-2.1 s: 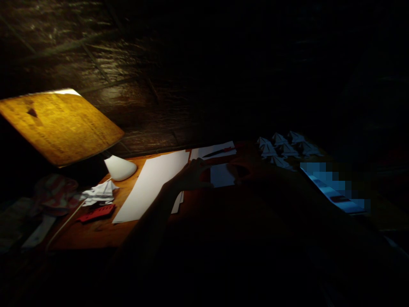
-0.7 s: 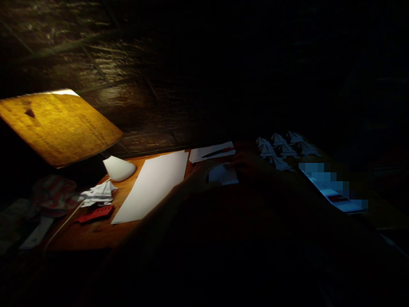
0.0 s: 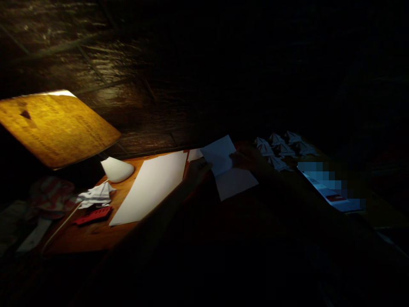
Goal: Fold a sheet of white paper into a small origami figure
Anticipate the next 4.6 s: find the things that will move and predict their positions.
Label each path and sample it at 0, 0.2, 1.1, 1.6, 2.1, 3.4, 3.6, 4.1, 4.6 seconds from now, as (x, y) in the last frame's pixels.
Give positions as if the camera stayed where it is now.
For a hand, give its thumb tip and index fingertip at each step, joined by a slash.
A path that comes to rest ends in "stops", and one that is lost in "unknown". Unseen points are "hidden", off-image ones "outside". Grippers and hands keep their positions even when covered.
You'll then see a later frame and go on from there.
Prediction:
small creased white paper sheet: (227, 169) (227, 171) (225, 180) (229, 184) (232, 190) (232, 192) stops
left hand: (215, 163)/(215, 163) (212, 161)/(213, 161) (211, 162)/(213, 160) (214, 171)/(214, 162) (221, 183)/(218, 173) (216, 183)/(214, 172) stops
right hand: (232, 155)/(232, 158) (230, 163)/(229, 161) (229, 171)/(224, 160) (231, 173)/(230, 164) (232, 169)/(228, 167) (228, 180)/(220, 179) (228, 181)/(223, 180) (227, 185)/(220, 179) (227, 185)/(220, 180)

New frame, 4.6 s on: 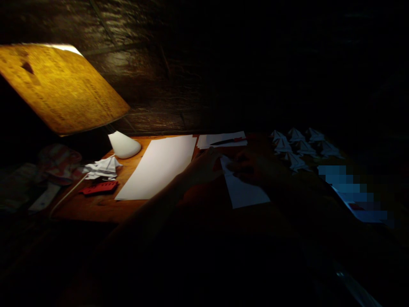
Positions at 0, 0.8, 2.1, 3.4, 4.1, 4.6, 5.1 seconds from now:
right hand: (237, 176)/(230, 170) (237, 176)/(232, 173) (237, 176)/(233, 174) (237, 176)/(232, 169) (236, 176)/(231, 169) (238, 176)/(233, 173) (245, 170)/(239, 170)

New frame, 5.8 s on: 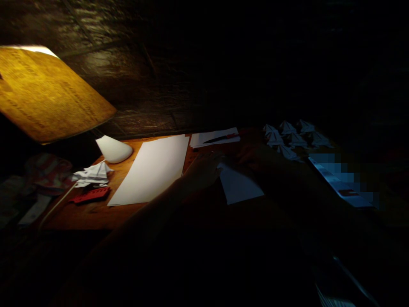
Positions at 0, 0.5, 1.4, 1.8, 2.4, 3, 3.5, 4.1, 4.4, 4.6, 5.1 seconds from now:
small creased white paper sheet: (236, 182) (235, 185) (231, 178) (235, 168) (231, 170) (231, 181) stops
left hand: (220, 169)/(225, 158) (219, 166)/(225, 159) (220, 169)/(229, 161) (220, 169)/(229, 160) (219, 169)/(229, 161) (219, 169)/(226, 162) (219, 169)/(224, 161) (220, 169)/(219, 154) (219, 169)/(216, 154) stops
right hand: (244, 164)/(234, 167) (237, 170)/(238, 170) (232, 180)/(228, 168) (230, 180)/(225, 172) (232, 181)/(230, 168) (226, 176)/(235, 168) (224, 178)/(234, 167) stops

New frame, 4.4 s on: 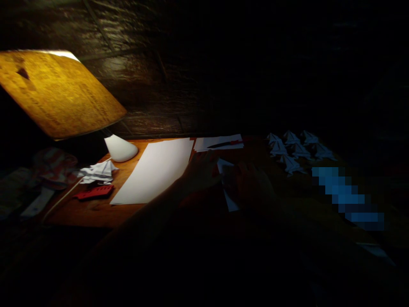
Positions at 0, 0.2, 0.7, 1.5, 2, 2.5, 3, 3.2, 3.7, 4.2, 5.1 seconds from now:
left hand: (222, 175)/(219, 159) (222, 175)/(218, 158) (222, 175)/(218, 158) (222, 175)/(231, 168) (222, 174)/(229, 166) (227, 175)/(232, 165) (226, 175)/(232, 168) (225, 175)/(232, 168) (223, 176)/(234, 167) (224, 177)/(234, 166) (223, 177)/(222, 159)
right hand: (226, 183)/(237, 174) (226, 183)/(237, 174) (224, 184)/(237, 174) (225, 183)/(235, 172) (227, 179)/(236, 171) (247, 170)/(241, 172) (256, 170)/(247, 174) (259, 169)/(250, 175) (244, 187)/(250, 174) stops

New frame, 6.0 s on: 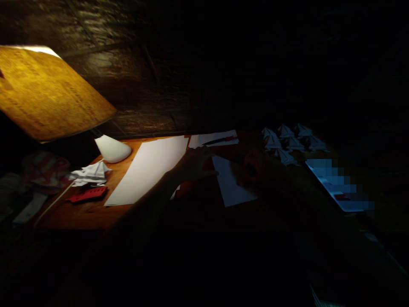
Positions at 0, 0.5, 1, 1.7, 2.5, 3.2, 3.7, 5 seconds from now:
left hand: (218, 174)/(216, 156) (218, 173)/(213, 155) (218, 173)/(212, 156) (217, 174)/(214, 154) (217, 176)/(232, 170) (220, 176)/(228, 175) (220, 176)/(231, 171) (222, 173)/(225, 169)

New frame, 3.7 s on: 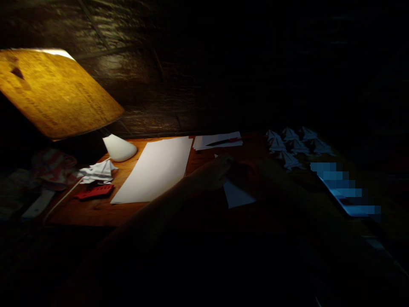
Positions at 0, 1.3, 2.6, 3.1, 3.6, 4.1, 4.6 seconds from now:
left hand: (224, 177)/(235, 172) (226, 174)/(229, 171) (220, 169)/(229, 162) (215, 167)/(225, 158) (216, 167)/(223, 160) (214, 165)/(220, 158) (214, 165)/(220, 158)
right hand: (249, 170)/(237, 165) (242, 170)/(237, 162) stops

